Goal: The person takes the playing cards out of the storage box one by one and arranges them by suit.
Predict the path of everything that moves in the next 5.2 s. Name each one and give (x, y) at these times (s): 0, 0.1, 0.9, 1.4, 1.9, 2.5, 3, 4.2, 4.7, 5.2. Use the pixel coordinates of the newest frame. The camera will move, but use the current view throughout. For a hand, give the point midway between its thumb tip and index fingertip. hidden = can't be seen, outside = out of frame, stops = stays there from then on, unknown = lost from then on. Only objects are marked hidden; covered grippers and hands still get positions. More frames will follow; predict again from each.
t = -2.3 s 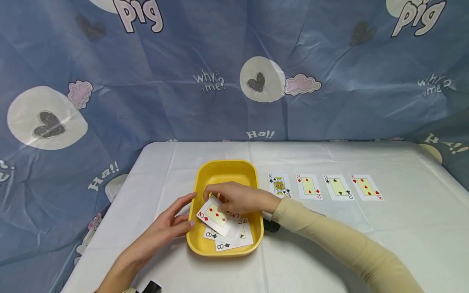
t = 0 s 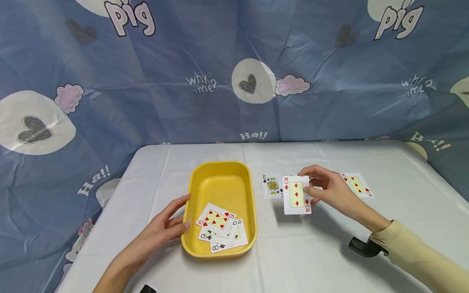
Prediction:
three of diamonds card: (297, 195) (300, 200) (314, 221) stops
six of hearts card: (215, 219) (215, 219) (215, 219) (215, 219) (215, 219) (215, 219) (215, 220) (210, 178) (215, 166) (230, 164)
right hand: (296, 184) (300, 189) (309, 209) (281, 193) (232, 209) (209, 207) (208, 217) (206, 167) (215, 155) (231, 154)

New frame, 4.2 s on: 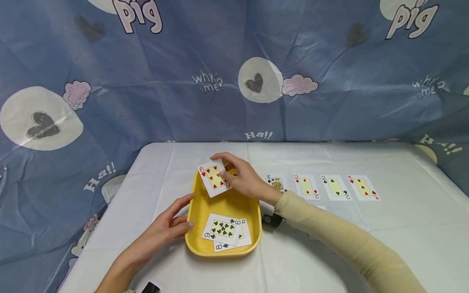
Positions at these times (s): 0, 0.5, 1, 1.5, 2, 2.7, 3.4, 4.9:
six of hearts card: (215, 177) (220, 165) (235, 164) (256, 165) (285, 169) (329, 176) (372, 194) (384, 220)
right hand: (211, 166) (220, 154) (237, 154) (256, 155) (286, 158) (327, 163) (370, 183) (363, 191)

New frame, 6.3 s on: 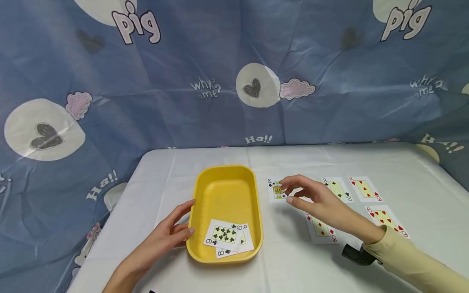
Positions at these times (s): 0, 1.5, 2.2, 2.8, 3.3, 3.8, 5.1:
nine of clubs card: (224, 234) (224, 235) (222, 237) (217, 213) (217, 189) (223, 174) (283, 205)
right hand: (278, 192) (212, 225) (213, 233) (208, 201) (213, 176) (226, 163) (282, 194)

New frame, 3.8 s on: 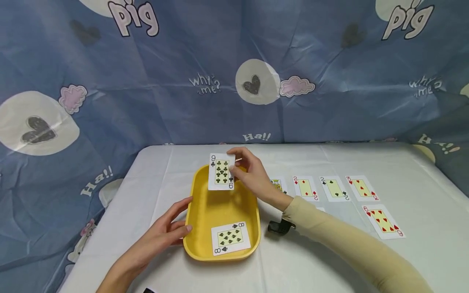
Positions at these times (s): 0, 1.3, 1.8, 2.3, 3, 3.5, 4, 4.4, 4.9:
nine of clubs card: (221, 172) (281, 204) (283, 221) (283, 222) stops
right hand: (224, 161) (281, 193) (280, 210) (279, 213) (278, 214) (278, 214) (285, 200) (274, 187) (224, 215)

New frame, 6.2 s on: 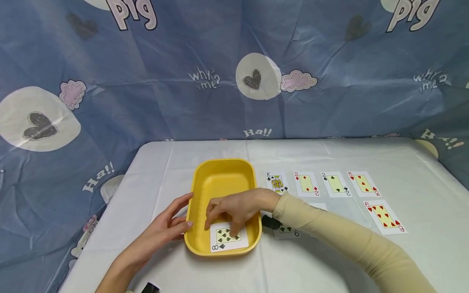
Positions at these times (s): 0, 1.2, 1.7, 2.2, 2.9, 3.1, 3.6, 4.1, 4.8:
nine of clubs card: (285, 223) (285, 222) (284, 225) (284, 225) (284, 233) (284, 234) (291, 216) (333, 209) (354, 216)
right hand: (213, 232) (277, 214) (279, 220) (278, 223) (277, 229) (278, 233) (283, 205) (323, 196) (343, 206)

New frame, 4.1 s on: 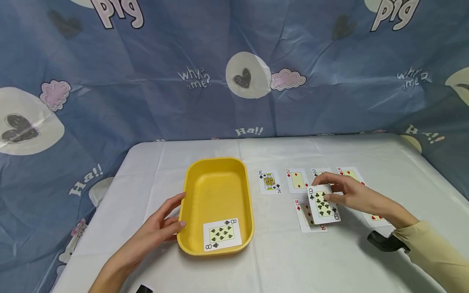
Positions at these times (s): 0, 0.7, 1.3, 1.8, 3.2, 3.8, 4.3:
nine of clubs card: (323, 204) (343, 211) stops
eight of spades card: (222, 234) (222, 234) (222, 234) (222, 234) (220, 235) (208, 212) (225, 176)
right hand: (314, 192) (333, 201) (313, 190) (275, 194) (208, 233) (199, 200) (225, 164)

